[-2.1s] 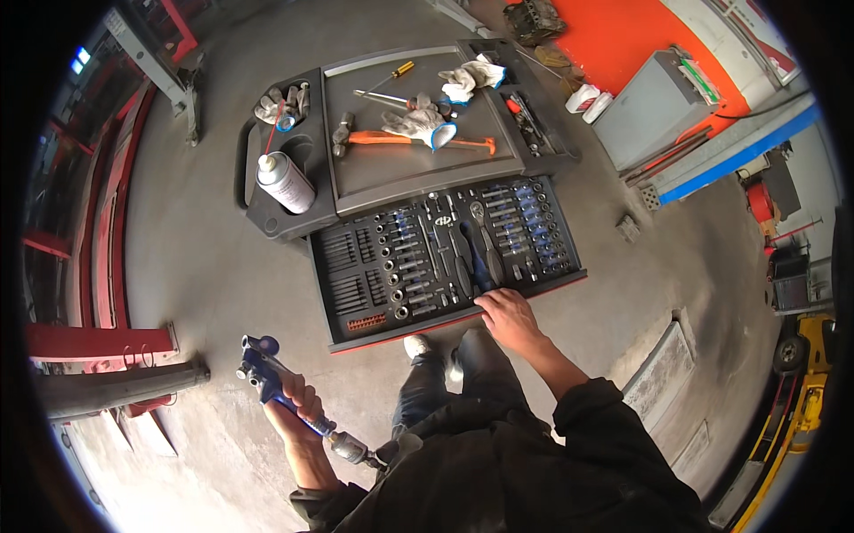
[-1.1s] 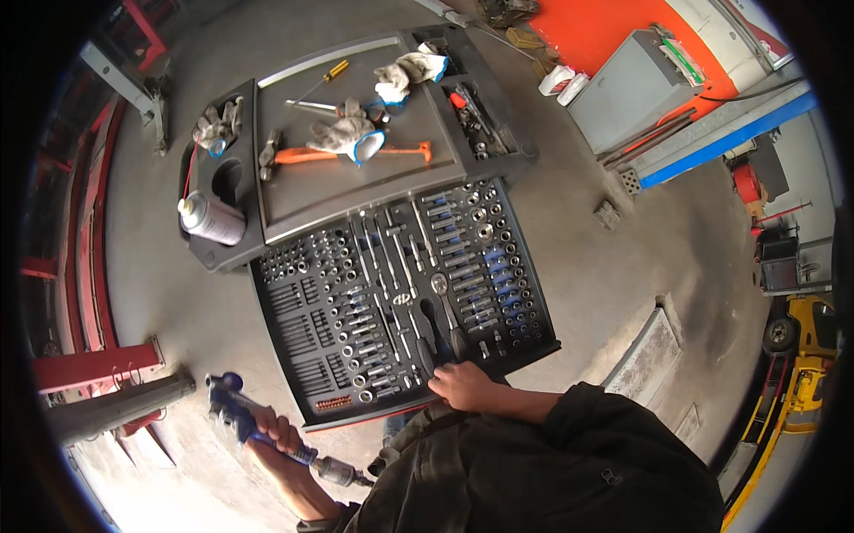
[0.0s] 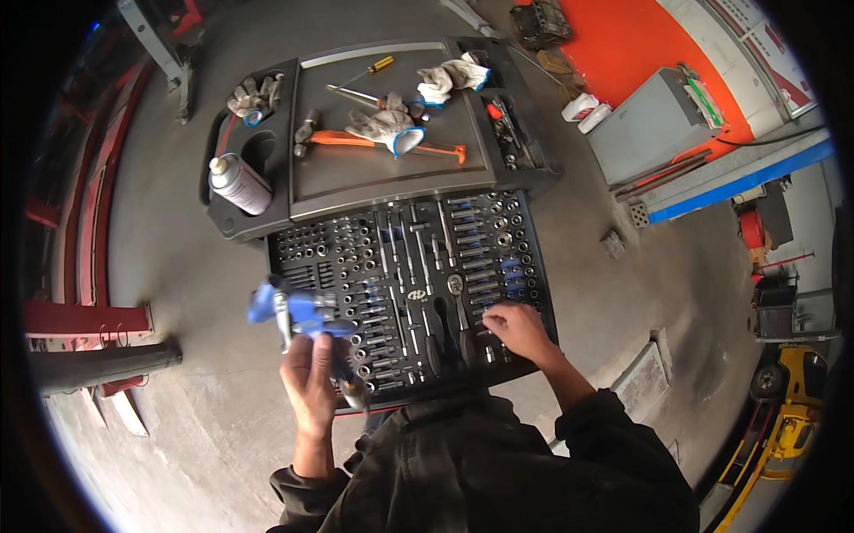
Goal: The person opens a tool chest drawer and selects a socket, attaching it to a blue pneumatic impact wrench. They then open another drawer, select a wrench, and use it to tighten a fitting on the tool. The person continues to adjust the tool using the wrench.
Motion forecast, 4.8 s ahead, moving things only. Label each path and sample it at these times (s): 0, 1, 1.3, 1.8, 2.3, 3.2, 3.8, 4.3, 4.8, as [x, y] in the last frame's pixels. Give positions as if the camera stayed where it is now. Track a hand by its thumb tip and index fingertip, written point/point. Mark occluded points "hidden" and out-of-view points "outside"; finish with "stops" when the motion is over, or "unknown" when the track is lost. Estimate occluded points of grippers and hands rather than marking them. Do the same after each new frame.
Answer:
blue pneumatic tool: [310, 317] [330, 335] [333, 334] [332, 329] [336, 328] stops
left hand: [321, 335]/[333, 339] [346, 346]/[358, 342] [350, 344]/[363, 343] [347, 339]/[361, 337] [352, 336]/[364, 334] [355, 339]/[367, 336] stops
right hand: [487, 320]/[488, 316] [486, 279]/[483, 271] [490, 281]/[485, 270] [489, 278]/[484, 269] [488, 279]/[482, 270] [488, 256]/[485, 247] [489, 239]/[480, 233] [479, 246]/[482, 238] [487, 259]/[484, 248]

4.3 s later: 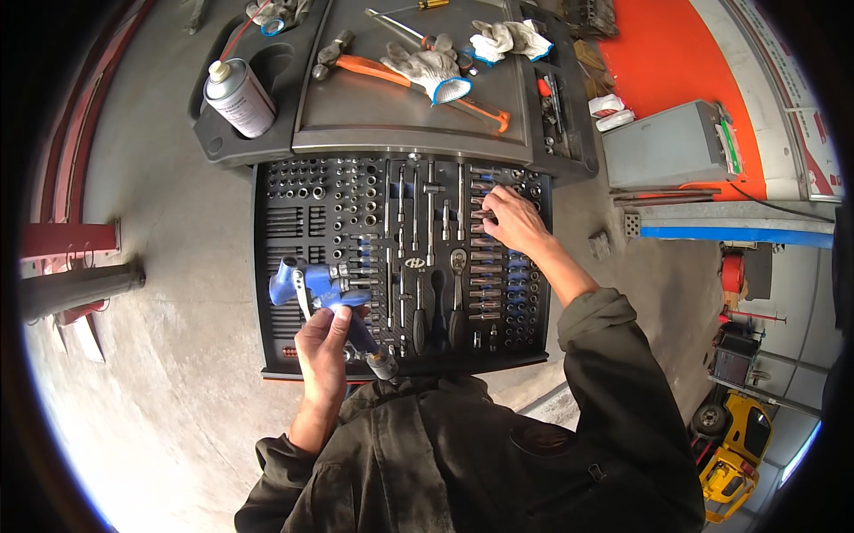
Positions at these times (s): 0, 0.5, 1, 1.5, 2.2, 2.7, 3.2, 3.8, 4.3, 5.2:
blue pneumatic tool: [324, 290] [328, 290] [328, 289] [323, 291] [251, 326] [268, 325] [288, 318] [288, 320] [283, 322] [280, 327]
left hand: [344, 307]/[355, 303] [346, 308]/[359, 305] [345, 306]/[359, 304] [344, 309]/[354, 306] [259, 334]/[276, 318] [279, 336]/[296, 322] [301, 329]/[318, 319] [299, 333]/[314, 322] [293, 334]/[310, 325] [291, 338]/[306, 328]
right hand: [487, 222]/[493, 215] [492, 237]/[492, 225] [489, 235]/[486, 225] [486, 237]/[488, 224] [485, 242]/[485, 223] [495, 232]/[485, 222] [509, 263]/[503, 258] [524, 242]/[521, 237] [551, 263]/[549, 259] [527, 234]/[527, 229]

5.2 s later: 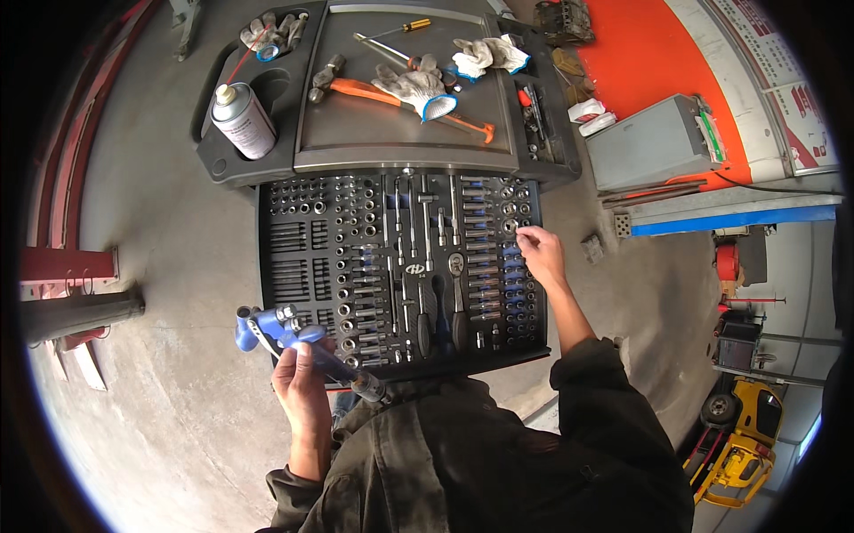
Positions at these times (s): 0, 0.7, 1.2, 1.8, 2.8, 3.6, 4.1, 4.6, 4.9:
blue pneumatic tool: [288, 334] [286, 338] [285, 339] [287, 336] [296, 333] [307, 327] [327, 321] [332, 319] [307, 322]
deep chrome socket: hidden hidden hidden hidden [484, 263] [479, 266] [390, 302] [378, 302] [482, 270]
left hand: [299, 345]/[313, 335] [296, 347]/[310, 340] [298, 350]/[309, 341] [300, 348]/[313, 338] [314, 347]/[325, 337] [328, 346]/[339, 338] [349, 345]/[359, 338] [352, 343]/[361, 343] [327, 339]/[342, 337]
right hand: [518, 237]/[517, 232] [486, 204]/[485, 194] [489, 244]/[488, 240] [488, 268]/[484, 254] [481, 273]/[482, 252] [471, 274]/[466, 259] [388, 319]/[381, 289] [376, 319]/[368, 291] [479, 275]/[478, 260]

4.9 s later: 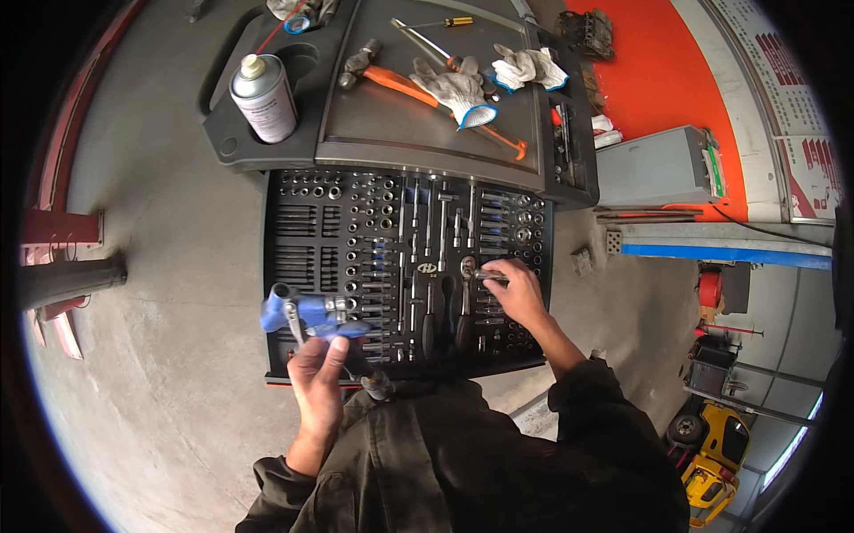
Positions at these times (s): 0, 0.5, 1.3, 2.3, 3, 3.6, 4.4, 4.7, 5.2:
blue pneumatic tool: [318, 317] [328, 315] [330, 321] [328, 319] [334, 314] [334, 318] [347, 305] stops
left hand: [339, 337]/[352, 335] [350, 338]/[359, 336] [349, 341]/[359, 339] [352, 340]/[363, 342] [361, 335]/[367, 334] [358, 338]/[367, 343] [372, 327]/[376, 334] stops
right hand: [486, 281]/[487, 266] [491, 269]/[490, 262] [496, 241]/[494, 225] [490, 228]/[489, 219] [495, 232]/[490, 218] [499, 236]/[491, 218] [496, 229]/[492, 220] stops

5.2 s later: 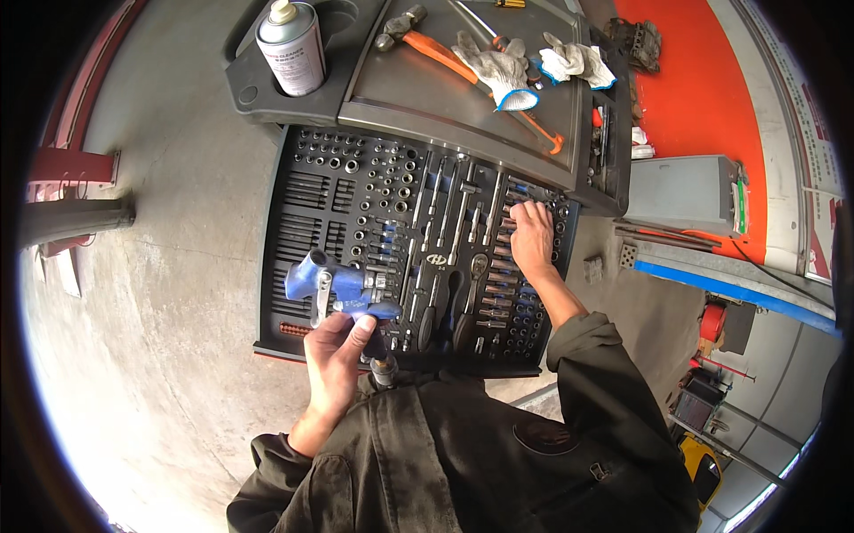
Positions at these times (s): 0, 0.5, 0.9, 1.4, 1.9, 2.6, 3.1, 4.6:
blue pneumatic tool: [347, 290] [348, 289] [348, 288] [365, 284] [378, 282] [390, 284] [388, 282] [379, 256]
deep chrome socket: hidden [519, 213] [523, 235] [428, 283] [430, 277] [439, 277] [435, 271] [440, 255]
left hand: [367, 318]/[376, 325] [368, 317]/[376, 322] [372, 317]/[380, 314] [383, 315]/[390, 318] [396, 318]/[396, 319] [405, 319]/[404, 322] [407, 316]/[397, 322] [398, 309]/[386, 302]
right hand: [520, 227]/[516, 217] [521, 225]/[516, 217] [515, 238]/[516, 220] [433, 305]/[431, 268] [434, 295]/[432, 263] [431, 287]/[435, 269] [429, 280]/[433, 275] [422, 270]/[427, 242]

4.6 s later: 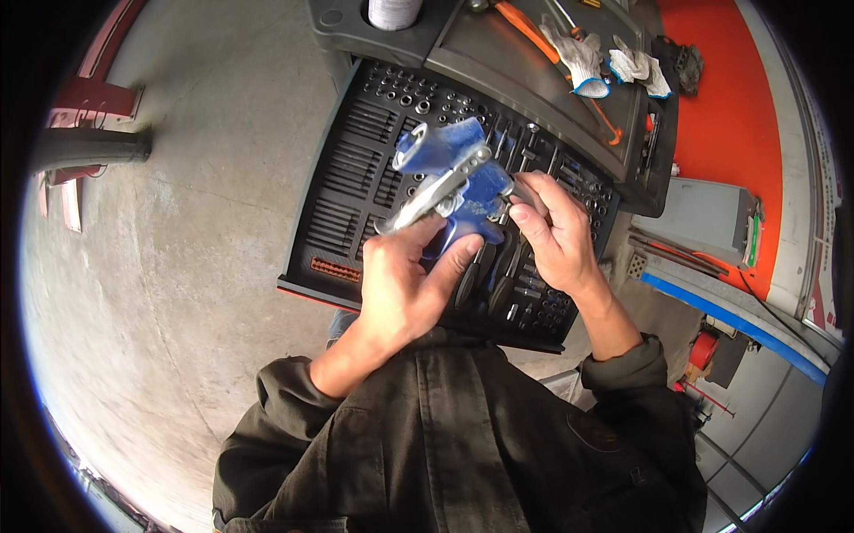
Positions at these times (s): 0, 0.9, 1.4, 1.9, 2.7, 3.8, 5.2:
blue pneumatic tool: [463, 187] [397, 219] [414, 231] [416, 237] [413, 228] [420, 218] [416, 216]
deep chrome socket: [524, 196] [588, 204] [564, 195] [561, 196] [561, 196] hidden hidden
left hand: [476, 242]/[459, 237] [417, 255]/[406, 249] [425, 270]/[414, 273] [426, 274]/[417, 281] [427, 269]/[416, 278] [437, 257]/[428, 274] [434, 256]/[425, 263]
right hand: [507, 207]/[509, 184] [582, 214]/[581, 194] [562, 202]/[563, 189] [560, 222]/[558, 209] [568, 237]/[567, 224] [556, 222]/[556, 208] [554, 207]/[555, 195]

